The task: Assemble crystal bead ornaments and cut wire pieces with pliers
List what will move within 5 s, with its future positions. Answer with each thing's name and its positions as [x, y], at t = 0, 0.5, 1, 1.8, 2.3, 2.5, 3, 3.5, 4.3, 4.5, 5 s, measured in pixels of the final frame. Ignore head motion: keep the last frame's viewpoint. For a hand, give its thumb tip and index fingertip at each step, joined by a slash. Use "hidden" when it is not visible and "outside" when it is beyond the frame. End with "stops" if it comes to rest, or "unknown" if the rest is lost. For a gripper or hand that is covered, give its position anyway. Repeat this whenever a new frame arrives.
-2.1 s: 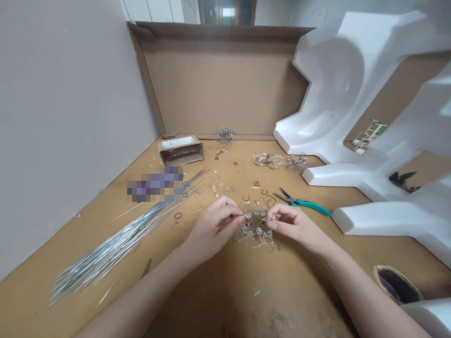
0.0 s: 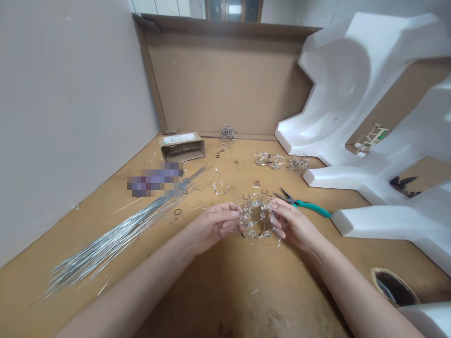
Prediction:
crystal bead and wire ornament: [256, 218] [252, 218] [253, 214] [252, 219] [253, 226] [253, 224] [253, 228] [250, 235] [248, 237] [248, 237] [242, 266]
left hand: [240, 212]/[241, 214] [234, 207]/[234, 210] [238, 213]/[237, 216] [238, 220]/[242, 216] [237, 211]/[240, 210] [238, 215]/[240, 213] [251, 230]/[257, 223] [249, 234]/[259, 223] [243, 219]/[239, 224] [243, 219]/[239, 223] [252, 248]/[243, 246]
right hand: [270, 206]/[273, 214] [271, 210]/[271, 217] [269, 212]/[265, 215] [263, 221]/[261, 219] [262, 222]/[260, 224] [261, 221]/[260, 223] [258, 231]/[255, 215] [263, 233]/[252, 218] [263, 234]/[256, 218] [261, 231]/[254, 218] [249, 251]/[254, 254]

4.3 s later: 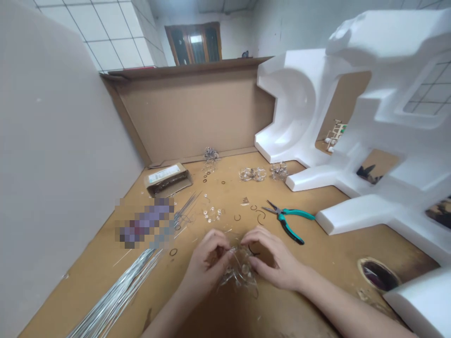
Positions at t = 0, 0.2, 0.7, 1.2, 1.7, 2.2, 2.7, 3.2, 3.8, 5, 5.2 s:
crystal bead and wire ornament: [239, 268] [240, 267] [239, 298] [240, 306] [242, 295] [241, 288] [241, 279] [239, 283] [240, 286] [248, 272] [247, 277]
short curved dark wire piece: [254, 207] [254, 207] [254, 207] [254, 207] [254, 207] [250, 207] [241, 239] [240, 258] hidden hidden hidden
left hand: [232, 250]/[230, 256] [233, 250]/[230, 255] [244, 279]/[237, 277] [244, 278]/[234, 282] [241, 264]/[235, 274] [238, 259]/[235, 271] [238, 257]/[235, 268] [235, 254]/[235, 264] [237, 256]/[238, 260] [241, 254]/[245, 259] [241, 255]/[243, 251]
right hand: [252, 260]/[243, 247] [251, 257]/[242, 246] [245, 280]/[249, 282] [246, 282]/[245, 280] [249, 238]/[245, 241] [255, 210]/[252, 210] [251, 243]/[245, 242] [256, 261]/[251, 269] [243, 258]/[248, 263] [269, 257]/[259, 266] [262, 258]/[260, 269]

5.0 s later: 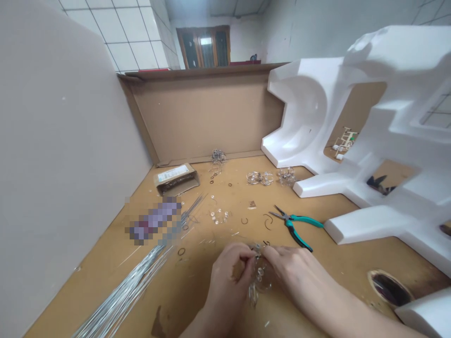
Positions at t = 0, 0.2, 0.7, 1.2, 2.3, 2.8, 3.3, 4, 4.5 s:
crystal bead and wire ornament: [259, 276] [258, 282] [256, 280] [250, 270] [258, 281] [254, 283] [255, 283] [256, 291] [265, 266]
left hand: [253, 258]/[256, 263] [252, 259]/[254, 255] [253, 257]/[253, 261] [253, 262]/[259, 264] [251, 267]/[257, 272] [254, 269]/[258, 258] [251, 268]/[254, 271] [250, 264]/[262, 259] [238, 248]/[242, 252]
right hand: [280, 263]/[270, 271] [273, 264]/[271, 274] [258, 254]/[258, 260] [256, 268]/[254, 267] [257, 261]/[263, 259] [254, 269]/[262, 262] [258, 261]/[267, 258] [268, 265]/[262, 268] [279, 261]/[283, 268]

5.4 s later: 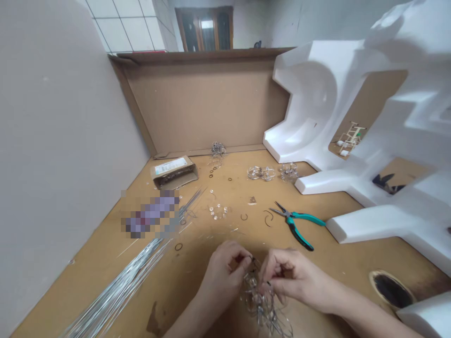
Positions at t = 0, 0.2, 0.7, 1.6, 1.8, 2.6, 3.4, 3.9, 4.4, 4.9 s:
crystal bead and wire ornament: [264, 302] [260, 292] [261, 304] [259, 293] [258, 293] [256, 296] [266, 297] [264, 301] [262, 308] [261, 312]
left hand: [248, 258]/[251, 265] [248, 262]/[256, 264] [252, 266]/[259, 270] [254, 266]/[261, 267] [254, 263]/[261, 266] [253, 261]/[255, 266] [250, 261]/[252, 267] [254, 270]/[262, 273] [264, 275]/[264, 273] [265, 276]/[263, 278]
right hand: [265, 285]/[272, 283] [261, 264]/[266, 265] [262, 286]/[260, 296] [272, 259]/[269, 262] [269, 269]/[263, 275] [263, 279]/[266, 282] [274, 271]/[275, 277] [261, 272]/[264, 276] [266, 271]/[265, 271] [263, 268]/[262, 267]

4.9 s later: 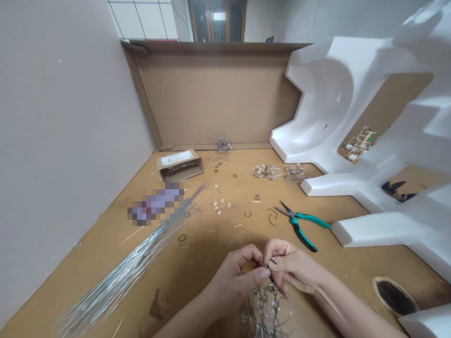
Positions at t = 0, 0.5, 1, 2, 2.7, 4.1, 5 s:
crystal bead and wire ornament: [266, 306] [265, 305] [264, 306] [264, 296] [264, 297] [274, 315] [269, 302]
left hand: [271, 271]/[268, 274] [269, 268]/[267, 270] [273, 271]/[266, 270] [261, 272]/[265, 272] [259, 266]/[261, 270] [263, 269]/[273, 277] [258, 262]/[262, 270]
right hand: [269, 263]/[267, 263] [270, 260]/[267, 261] [268, 260]/[266, 261] [262, 247]/[259, 251] [280, 267]/[278, 272] [269, 275]/[268, 284] [264, 257]/[266, 268]

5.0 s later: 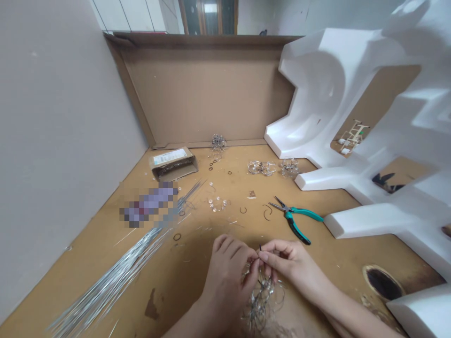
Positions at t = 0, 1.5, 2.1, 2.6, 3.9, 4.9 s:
crystal bead and wire ornament: [262, 297] [266, 303] [266, 301] [268, 300] [268, 262] [262, 278]
left hand: [251, 258]/[256, 265] [260, 268]/[262, 275] [258, 260]/[262, 267] [255, 259]/[258, 264] [261, 272]/[264, 269] [255, 263]/[253, 269]
right hand: [257, 253]/[260, 263] [266, 262]/[271, 260] [272, 261]/[270, 266] [270, 261]/[267, 267] [282, 247]/[280, 250] [278, 218]/[278, 225]

